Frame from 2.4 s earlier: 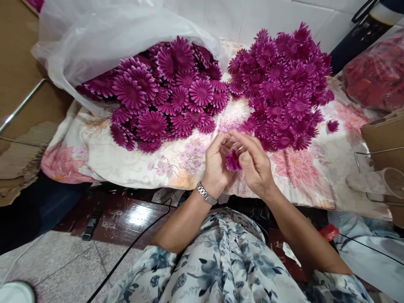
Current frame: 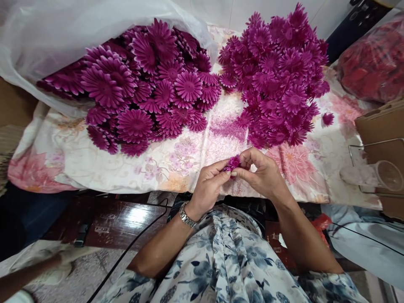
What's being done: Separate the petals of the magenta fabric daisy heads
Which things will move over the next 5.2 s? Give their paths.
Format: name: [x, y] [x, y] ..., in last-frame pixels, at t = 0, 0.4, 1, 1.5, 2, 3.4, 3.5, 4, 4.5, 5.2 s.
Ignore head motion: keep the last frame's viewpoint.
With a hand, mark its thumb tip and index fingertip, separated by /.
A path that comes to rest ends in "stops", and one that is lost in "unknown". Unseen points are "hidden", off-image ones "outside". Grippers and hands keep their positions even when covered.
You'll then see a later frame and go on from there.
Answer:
stack of magenta fabric daisy heads: [233, 164] [233, 166] [231, 161] [224, 159] [219, 159] [223, 159] [221, 161] [219, 159] [221, 155] [218, 162]
magenta fabric daisy layer: hidden hidden hidden hidden [241, 115] [233, 112] [233, 112] hidden hidden hidden
left hand: [235, 170]/[243, 162] [238, 168]/[241, 164] [233, 160]/[235, 156] [226, 156]/[227, 150] [222, 154]/[220, 144] [223, 157]/[222, 149] [222, 157]/[221, 149] [223, 157]/[221, 147] [220, 156]/[218, 147] [223, 159]/[221, 146]
right hand: [232, 170]/[242, 167] [239, 167]/[236, 169] [226, 166]/[232, 165] [229, 152]/[227, 158] [243, 124]/[242, 119] [231, 145]/[230, 149] [243, 126]/[244, 128] [219, 156]/[221, 160] [241, 122]/[242, 125] [223, 159]/[226, 162]

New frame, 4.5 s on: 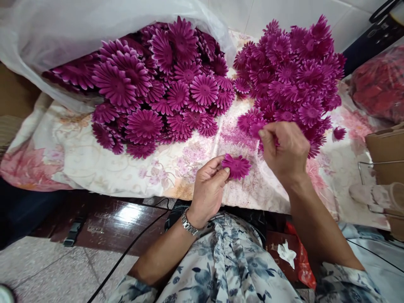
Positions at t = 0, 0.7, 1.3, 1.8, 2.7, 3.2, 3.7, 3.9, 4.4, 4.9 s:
magenta fabric daisy layer: hidden hidden [251, 148] [253, 126] [253, 126] hidden hidden hidden hidden hidden
left hand: [236, 168]/[232, 158] [238, 171]/[236, 157] [236, 170]/[236, 160] [233, 167]/[238, 161] [232, 165]/[237, 170] [231, 164]/[234, 174] [231, 165]/[235, 170] [235, 169]/[236, 160] [237, 168]/[238, 167] [234, 169]/[237, 160]
right hand: [259, 133]/[259, 136] [237, 169]/[240, 173] [255, 147]/[253, 152] [232, 170]/[233, 174] [238, 165]/[239, 171] [228, 172]/[234, 172] [234, 163]/[235, 164] [233, 164]/[234, 165] [251, 142]/[256, 133] [247, 153]/[243, 158]

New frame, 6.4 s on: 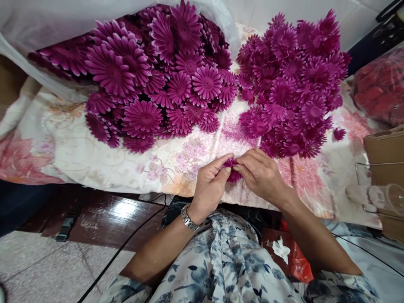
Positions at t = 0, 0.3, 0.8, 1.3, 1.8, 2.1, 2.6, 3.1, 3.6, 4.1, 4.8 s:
right hand: [237, 165]/[235, 170] [279, 122]/[291, 103] [243, 160]/[244, 167] [230, 169]/[238, 173] [302, 116]/[300, 108] [231, 169]/[238, 173] [308, 117]/[309, 104] [235, 166]/[231, 171] [244, 160]/[247, 155] [275, 135]/[269, 140] [241, 164]/[237, 170]

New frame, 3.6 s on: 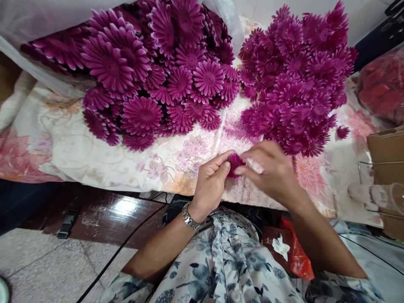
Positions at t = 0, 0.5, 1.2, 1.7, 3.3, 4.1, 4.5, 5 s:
stack of magenta fabric daisy heads: [234, 164] [235, 166] [235, 167] [239, 168] [239, 176] [246, 171] stops
left hand: [234, 161]/[236, 151] [232, 163]/[234, 151] [233, 164]/[235, 151] [245, 170]/[239, 170] [247, 163]/[238, 177] [254, 175]/[246, 174] [251, 175]/[250, 177] [249, 167]/[239, 180]
right hand: [245, 159]/[248, 154] [276, 134]/[271, 138] [242, 163]/[238, 169] [243, 168]/[240, 162] [311, 117]/[340, 71] [251, 172]/[249, 170] [256, 167]/[249, 165] [259, 172]/[256, 171]

